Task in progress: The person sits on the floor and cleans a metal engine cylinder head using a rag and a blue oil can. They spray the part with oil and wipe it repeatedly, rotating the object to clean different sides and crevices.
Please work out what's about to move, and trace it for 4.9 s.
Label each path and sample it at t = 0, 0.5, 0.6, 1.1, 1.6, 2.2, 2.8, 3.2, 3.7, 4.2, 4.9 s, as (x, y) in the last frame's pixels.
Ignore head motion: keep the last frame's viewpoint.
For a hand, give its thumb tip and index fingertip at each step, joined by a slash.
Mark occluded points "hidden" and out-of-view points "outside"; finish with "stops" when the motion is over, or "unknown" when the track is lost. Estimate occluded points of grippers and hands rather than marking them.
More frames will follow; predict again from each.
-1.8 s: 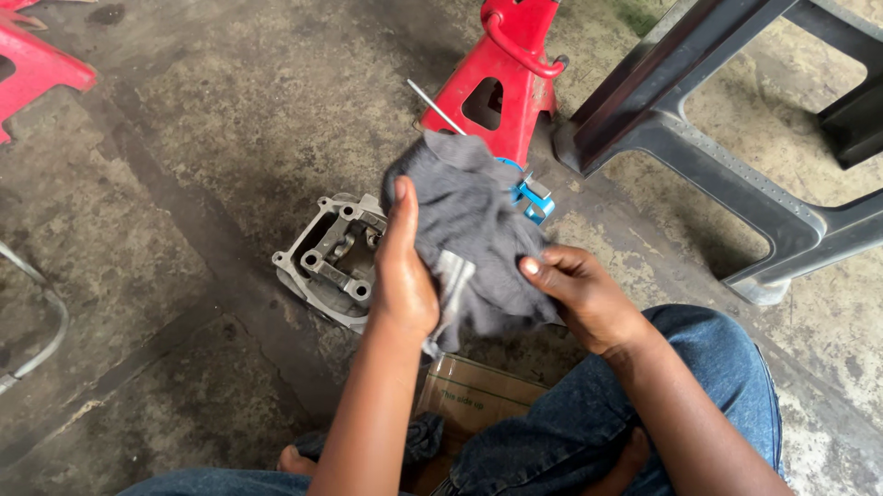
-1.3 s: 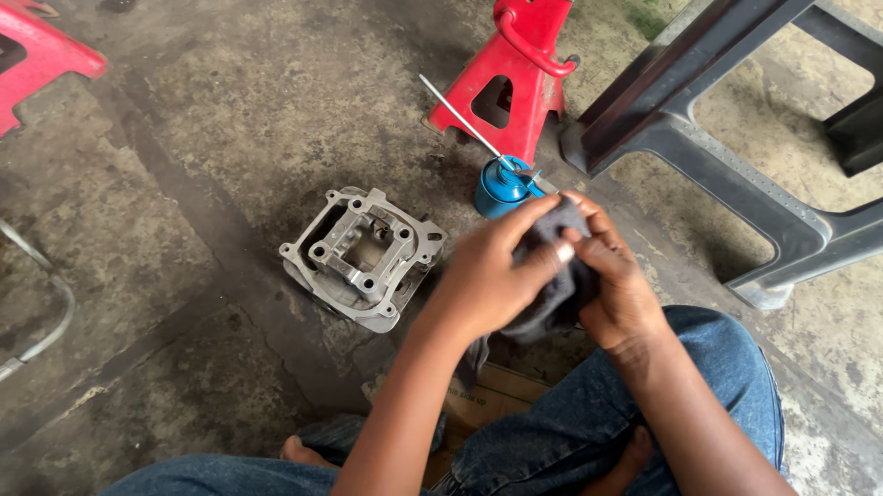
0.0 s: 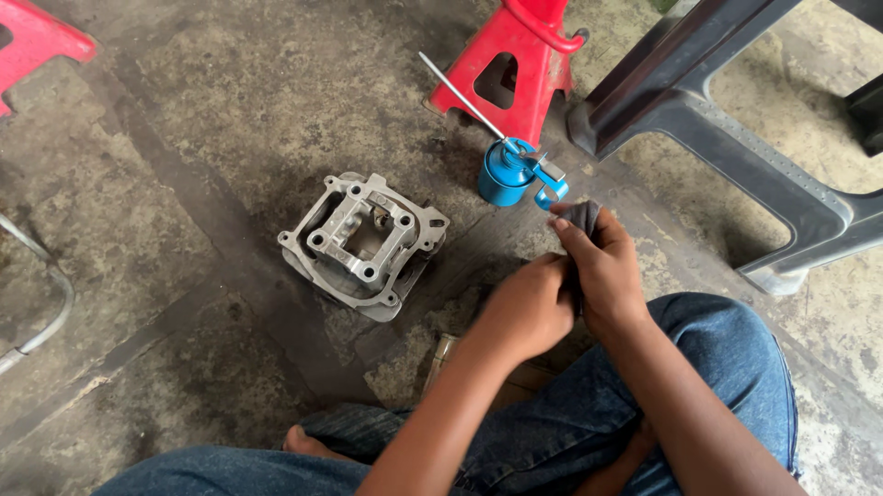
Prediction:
gray cloth rag: (574, 255) (479, 313) (475, 308) (477, 313) (474, 312) (474, 310) (505, 303) (468, 316) (495, 312) (499, 315) (483, 325)
metal engine cylinder head: (363, 244) (363, 243) (362, 244) (360, 249) (359, 249) (357, 249) (359, 251) (356, 249) (356, 248) (352, 249) (346, 251)
left hand: (570, 285)/(570, 274) (384, 190)/(343, 167) (387, 192)/(348, 172) stops
right hand: (562, 224)/(557, 212) (470, 293)/(456, 275) (473, 283)/(461, 265) (474, 283)/(460, 269) (473, 280)/(456, 266) (475, 282)/(457, 264) (452, 314)/(433, 302) (454, 300)/(435, 279) (455, 322)/(438, 305) (451, 330)/(433, 312) (435, 348)/(413, 328)

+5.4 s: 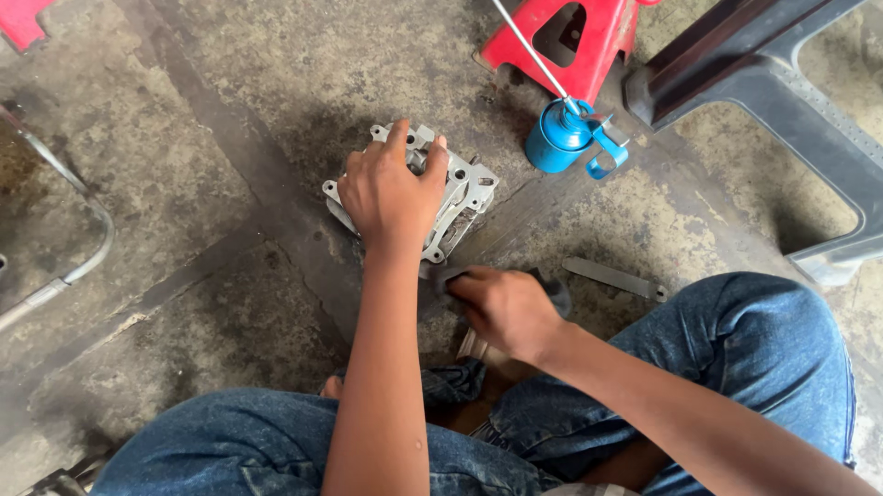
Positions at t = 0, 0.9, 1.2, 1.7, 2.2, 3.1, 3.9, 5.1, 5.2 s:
gray cloth rag: (524, 292) (507, 284) (500, 288) (491, 281) (488, 291) (491, 305) (496, 295) stops
right hand: (470, 316)/(450, 294) (477, 273)/(470, 254) (478, 274)/(478, 254) (481, 269)/(477, 251) (467, 269)/(463, 248) (469, 289)/(463, 278) (481, 268)/(470, 249) (479, 271)/(459, 250) (478, 277)/(456, 252)

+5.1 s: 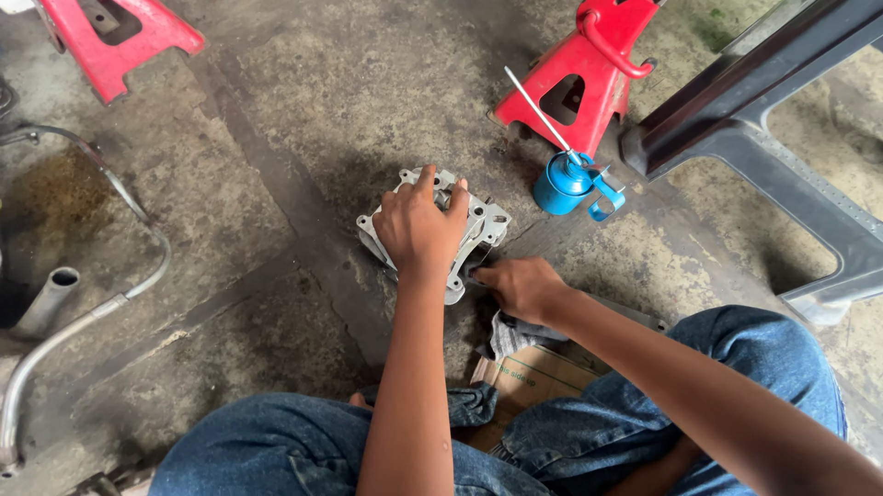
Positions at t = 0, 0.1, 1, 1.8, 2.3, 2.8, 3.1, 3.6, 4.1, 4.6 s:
left hand: (461, 185)/(429, 169) (461, 186)/(429, 167) (449, 170)/(428, 166) stops
right hand: (496, 295)/(477, 276) (495, 301)/(474, 278) (494, 271)/(493, 261) (481, 300)/(483, 290) (488, 276)/(493, 270) (478, 317)/(478, 307) (488, 299)/(492, 289) (503, 262)/(512, 258) (504, 261)/(514, 256) (502, 272)/(508, 262)

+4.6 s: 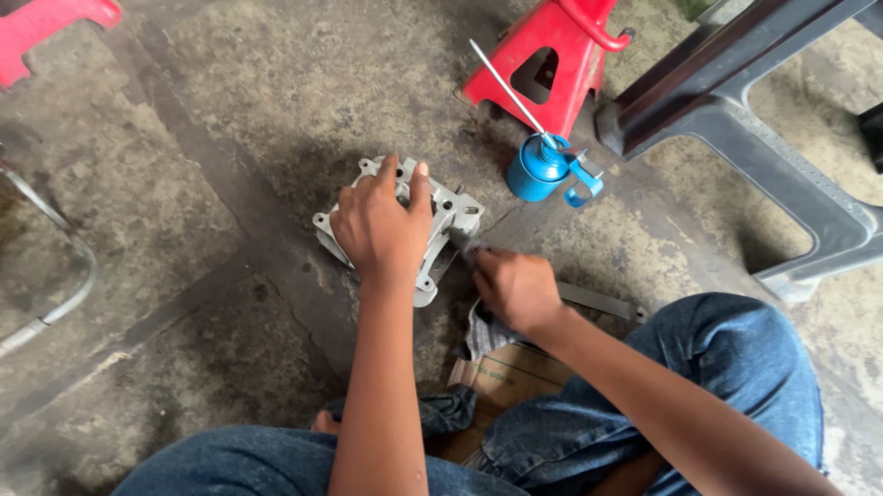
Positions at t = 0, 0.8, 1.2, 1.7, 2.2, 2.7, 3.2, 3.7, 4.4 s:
metal engine cylinder head: (396, 227) (398, 225) (400, 224) (401, 225) (396, 224) (398, 234) (363, 257) stops
left hand: (421, 170)/(392, 159) (422, 169)/(392, 159) (422, 169)/(393, 159) (424, 168)/(392, 156) (420, 163)/(390, 153) (456, 220)/(394, 132) (386, 202)/(305, 210) (397, 185)/(382, 195) (400, 179)/(385, 192)
right hand: (478, 270)/(484, 259) (478, 258)/(482, 251) (459, 307)/(461, 295) (469, 281)/(472, 273) (460, 296)/(459, 287) (456, 298)/(459, 285) (460, 291)/(459, 275) (449, 296)/(455, 286) (441, 292)/(448, 279)

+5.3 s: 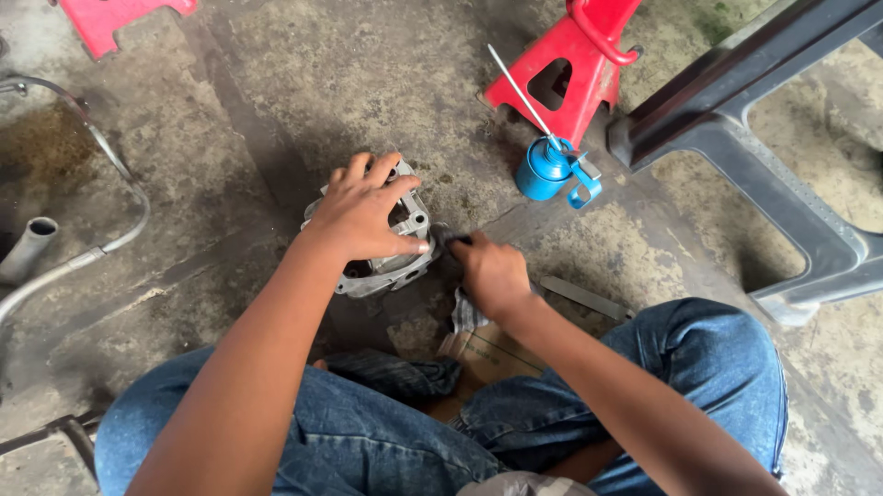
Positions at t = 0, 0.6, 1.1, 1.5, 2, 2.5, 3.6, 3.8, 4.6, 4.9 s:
gray cloth rag: (472, 295) (483, 286) (491, 292) (494, 289) (486, 292) (484, 294) (490, 300) (490, 299) (499, 286) (497, 289)
metal engine cylinder head: (373, 231) (379, 225) (382, 231) (389, 226) (399, 219) (398, 220) (388, 229) (382, 229) (396, 213) (397, 214)
left hand: (419, 254)/(415, 181) (423, 239)/(418, 180) (424, 242)/(420, 185) (437, 226)/(414, 178) (444, 196)/(401, 159) (455, 206)/(410, 143) (429, 238)/(360, 167) (430, 218)/(348, 172) (433, 179)/(346, 153) (434, 176)/(348, 155)
right hand: (466, 268)/(449, 247) (457, 239)/(436, 223) (499, 265)/(469, 247) (489, 258)/(463, 239) (484, 262)/(461, 242) (483, 263)/(460, 242) (483, 275)/(465, 256) (493, 260)/(472, 237) (481, 245)/(467, 229) (484, 251)/(462, 237)

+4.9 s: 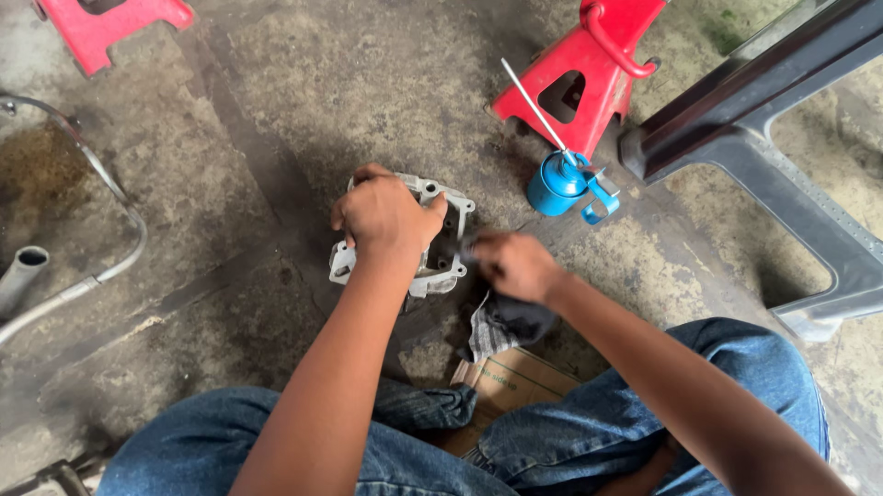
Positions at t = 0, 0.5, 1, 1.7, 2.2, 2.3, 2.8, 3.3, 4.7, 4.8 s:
gray cloth rag: (508, 309) (515, 298) (517, 300) (503, 291) (510, 303) (511, 294) (530, 310) (498, 311) (503, 328) (498, 325)
metal engine cylinder head: (403, 236) (404, 235) (401, 236) (402, 233) (405, 237) (402, 235) (412, 235) (407, 237) (413, 218) (413, 219)
left hand: (440, 195)/(351, 176) (442, 196)/(352, 175) (442, 197)/(350, 178) (444, 197)/(353, 174) (444, 195)/(357, 174) (442, 198)/(353, 176) (461, 199)/(384, 142) (439, 255)/(397, 178) (470, 211)/(384, 167) (470, 210)/(382, 167)
right hand: (492, 270)/(469, 256) (496, 250)/(478, 230) (497, 251)/(478, 230) (483, 223)/(462, 207) (509, 271)/(509, 257) (501, 241)/(487, 220) (480, 302)/(470, 279) (494, 295)/(485, 271) (458, 327)/(448, 296) (449, 335)/(436, 307)

